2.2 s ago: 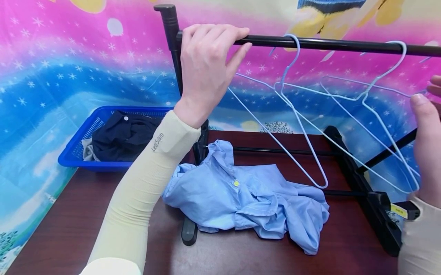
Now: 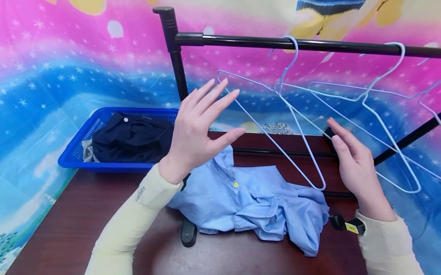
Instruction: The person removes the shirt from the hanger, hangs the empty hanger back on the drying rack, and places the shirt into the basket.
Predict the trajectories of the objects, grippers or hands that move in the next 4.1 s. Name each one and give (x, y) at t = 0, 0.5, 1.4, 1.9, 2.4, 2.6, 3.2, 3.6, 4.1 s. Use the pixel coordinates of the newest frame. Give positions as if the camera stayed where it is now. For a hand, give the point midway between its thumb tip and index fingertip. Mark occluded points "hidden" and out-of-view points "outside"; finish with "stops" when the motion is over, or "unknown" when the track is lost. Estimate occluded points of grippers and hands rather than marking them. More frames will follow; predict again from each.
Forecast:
light blue shirt: (247, 199) (247, 199) (247, 199) (247, 199) (245, 198) (245, 198) (242, 196) (231, 190) (237, 197)
left hand: (243, 111) (238, 135) (237, 177) (232, 190) (229, 194) (229, 195) (230, 192) (233, 185) (233, 189)
right hand: (336, 130) (318, 139) (275, 167) (254, 186) (257, 191) (263, 201) (270, 181) (264, 163) (262, 189)

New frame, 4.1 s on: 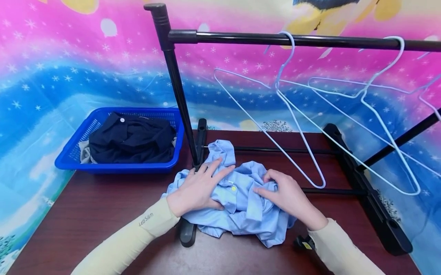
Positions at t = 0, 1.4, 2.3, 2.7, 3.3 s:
light blue shirt: (234, 197) (232, 198) (229, 189) (227, 188) (230, 183)
left hand: (231, 188) (225, 202) (225, 193) (223, 189) (216, 175)
right hand: (260, 188) (246, 210) (249, 180) (243, 185) (248, 177)

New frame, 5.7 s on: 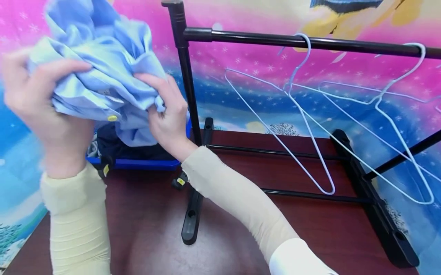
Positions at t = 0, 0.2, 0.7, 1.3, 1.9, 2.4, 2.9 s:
light blue shirt: (105, 74) (128, 104) (138, 130) (142, 131) (139, 136) stops
left hand: (82, 62) (106, 88) (118, 114) (133, 109) (138, 126) stops
right hand: (146, 86) (152, 110) (153, 129) (158, 127) (150, 138) stops

